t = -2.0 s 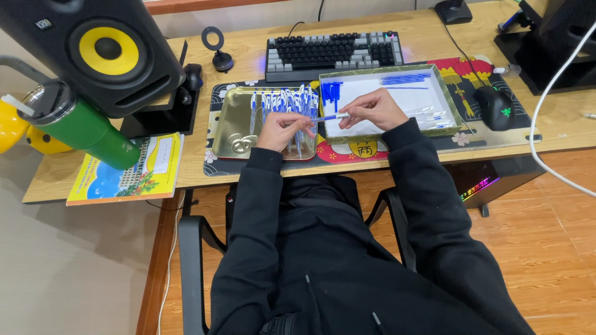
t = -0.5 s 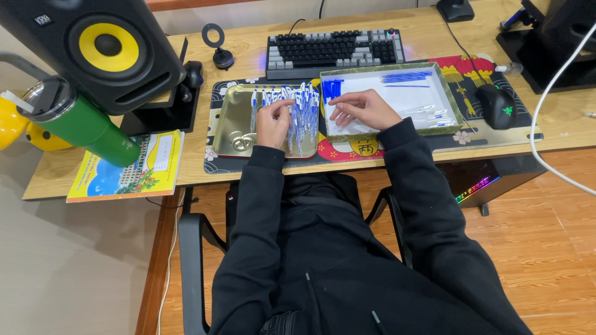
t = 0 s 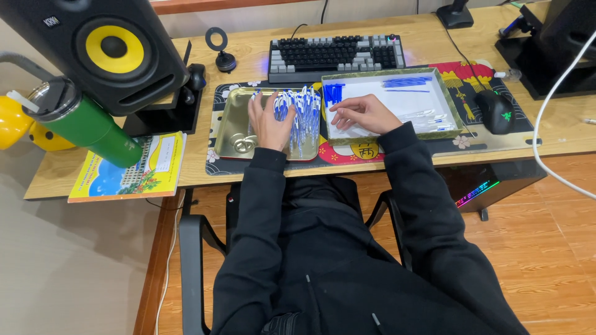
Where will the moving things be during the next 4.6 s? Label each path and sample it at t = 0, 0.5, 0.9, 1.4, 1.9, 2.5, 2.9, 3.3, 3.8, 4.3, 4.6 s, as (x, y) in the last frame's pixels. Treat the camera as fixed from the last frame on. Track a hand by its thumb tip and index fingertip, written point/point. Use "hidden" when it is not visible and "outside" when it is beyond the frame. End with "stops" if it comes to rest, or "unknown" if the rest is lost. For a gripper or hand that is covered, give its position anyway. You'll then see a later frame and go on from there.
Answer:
left hand: (292, 107)/(276, 93) (297, 115)/(284, 98) (296, 115)/(279, 97) (298, 115)/(285, 94) (295, 116)/(288, 93) (289, 99)/(275, 84) (284, 97)/(274, 85) (284, 97)/(274, 85) (277, 96)/(271, 87) stops
right hand: (338, 113)/(329, 109) (337, 114)/(329, 112) (337, 114)/(329, 112) (338, 113)/(330, 113) (338, 113)/(330, 112) (337, 113)/(329, 114) (362, 93)/(358, 95) (405, 83)/(408, 94) (428, 109)/(427, 105) (430, 126)/(424, 120) (432, 122)/(428, 121)

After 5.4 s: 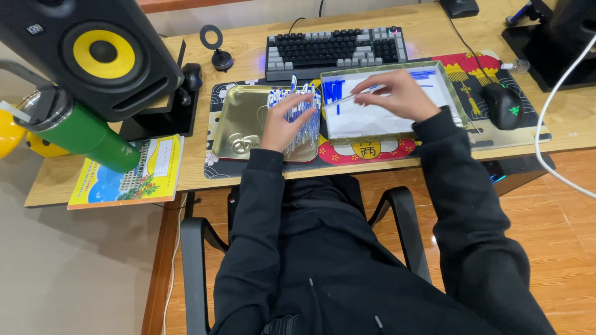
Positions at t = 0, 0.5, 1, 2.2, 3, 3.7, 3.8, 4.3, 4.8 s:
clear pen barrel with white clip: (352, 98) (311, 78) (314, 81) (330, 95) (329, 94) (327, 98) (326, 96) (320, 91) (317, 85)
left hand: (315, 109)/(315, 94) (293, 97)/(297, 89) (295, 98)/(297, 90) (305, 108)/(307, 103) (304, 107)/(307, 101) (305, 109)/(309, 102) (304, 108)/(307, 101) (300, 105)/(306, 103) (296, 102)/(301, 95)
right hand: (356, 99)/(350, 91) (349, 135)/(343, 124) (341, 140)/(338, 135) (358, 79)/(355, 77) (356, 82)/(353, 80) (348, 95)/(345, 85) (348, 95)/(346, 84) (413, 82)/(416, 80) (414, 98)/(415, 92)

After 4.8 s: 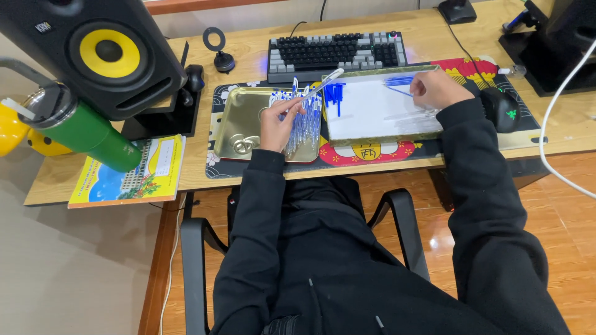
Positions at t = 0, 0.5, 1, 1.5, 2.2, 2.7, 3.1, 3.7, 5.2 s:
thin blue ink refill: (404, 93) (404, 97) (379, 70) (360, 76) hidden hidden hidden hidden hidden
blue pen plunger: (338, 109) (338, 109) (338, 109) (338, 109) (338, 109) (339, 109) (342, 108) (357, 71) (351, 80)
left hand: (298, 104)/(303, 97) (299, 103)/(302, 95) (301, 105)/(307, 109) (302, 107)/(307, 110) (300, 104)/(307, 109) (298, 103)/(302, 95) (298, 103)/(302, 95) (297, 103)/(304, 111) (297, 103)/(303, 96)
right hand: (414, 102)/(415, 96) (397, 99)/(401, 93) (395, 65)/(391, 67) (381, 65)/(378, 66) (343, 78)/(342, 44) (339, 108)/(344, 107) (342, 113)/(348, 109) (364, 68)/(360, 66) (362, 78)/(356, 77)

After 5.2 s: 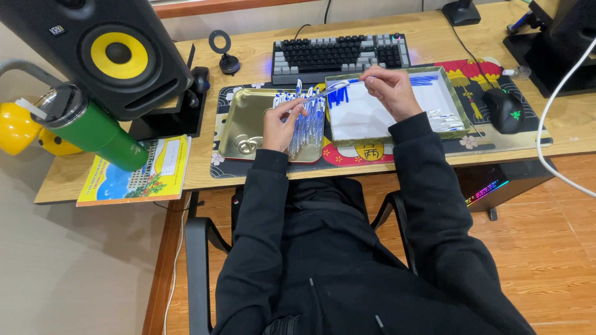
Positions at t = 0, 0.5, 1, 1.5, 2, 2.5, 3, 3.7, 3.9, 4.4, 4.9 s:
clear pen barrel with white clip: (324, 93) (330, 99) (332, 101) (333, 102) (333, 104) (298, 98) hidden hidden hidden hidden hidden
left hand: (300, 104)/(306, 97) (301, 106)/(310, 116) (309, 108)/(314, 114) (310, 110)/(316, 112) (309, 110)/(314, 110) (293, 104)/(295, 116) (299, 108)/(294, 125) (292, 108)/(291, 102) (294, 110)/(292, 101) (294, 114)/(295, 98) (297, 111)/(296, 98)
right hand: (365, 79)/(359, 78) (367, 79)/(358, 81) (362, 84)/(342, 86) (357, 89)/(346, 91) (343, 102)/(336, 97) (353, 88)/(346, 81) (351, 94)/(343, 92) (348, 101)/(341, 101) stops

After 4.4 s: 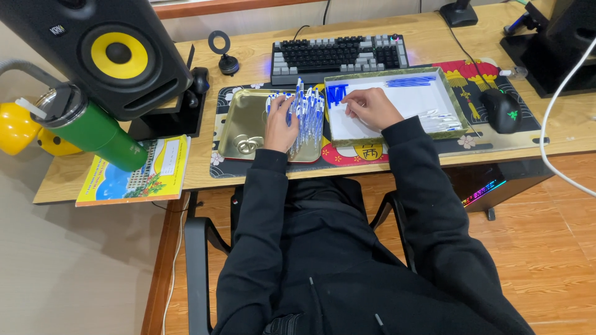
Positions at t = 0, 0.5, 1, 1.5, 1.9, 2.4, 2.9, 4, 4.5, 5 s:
left hand: (294, 114)/(295, 98) (296, 111)/(296, 98) (291, 106)/(293, 120) (294, 111)/(294, 105) (292, 110)/(290, 113) (298, 121)/(293, 93) (307, 154)/(300, 145) (298, 131)/(289, 123) (282, 124)/(278, 117) (267, 118)/(262, 113)
right hand: (350, 102)/(343, 102) (349, 103)/(343, 102) (349, 103)/(342, 103) (349, 104)/(343, 104) (349, 103)/(342, 103) (350, 103)/(344, 103) (350, 103)/(344, 104) (350, 103)/(345, 103) (360, 98)/(355, 97) (413, 115)/(414, 107)

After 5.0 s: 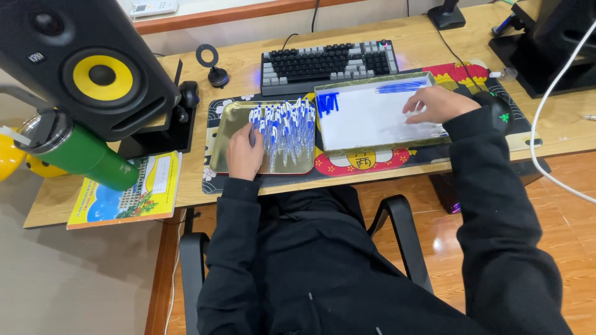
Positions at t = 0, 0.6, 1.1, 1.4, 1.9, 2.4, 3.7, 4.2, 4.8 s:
clear pen barrel with white clip: hidden hidden (384, 99) (336, 109) (302, 98) (297, 96) stops
left hand: (258, 131)/(253, 125) (260, 133)/(257, 125) (267, 124)/(268, 113) (307, 119)/(311, 106) (292, 113)/(294, 107) (288, 113)/(290, 107) stops
right hand: (404, 121)/(406, 113) (410, 123)/(411, 121) (389, 99)/(383, 96) (342, 107)/(336, 102) (339, 136)/(331, 124) (335, 153)/(327, 147) (328, 152)/(323, 146) (328, 151)/(323, 144) (332, 137)/(322, 129)

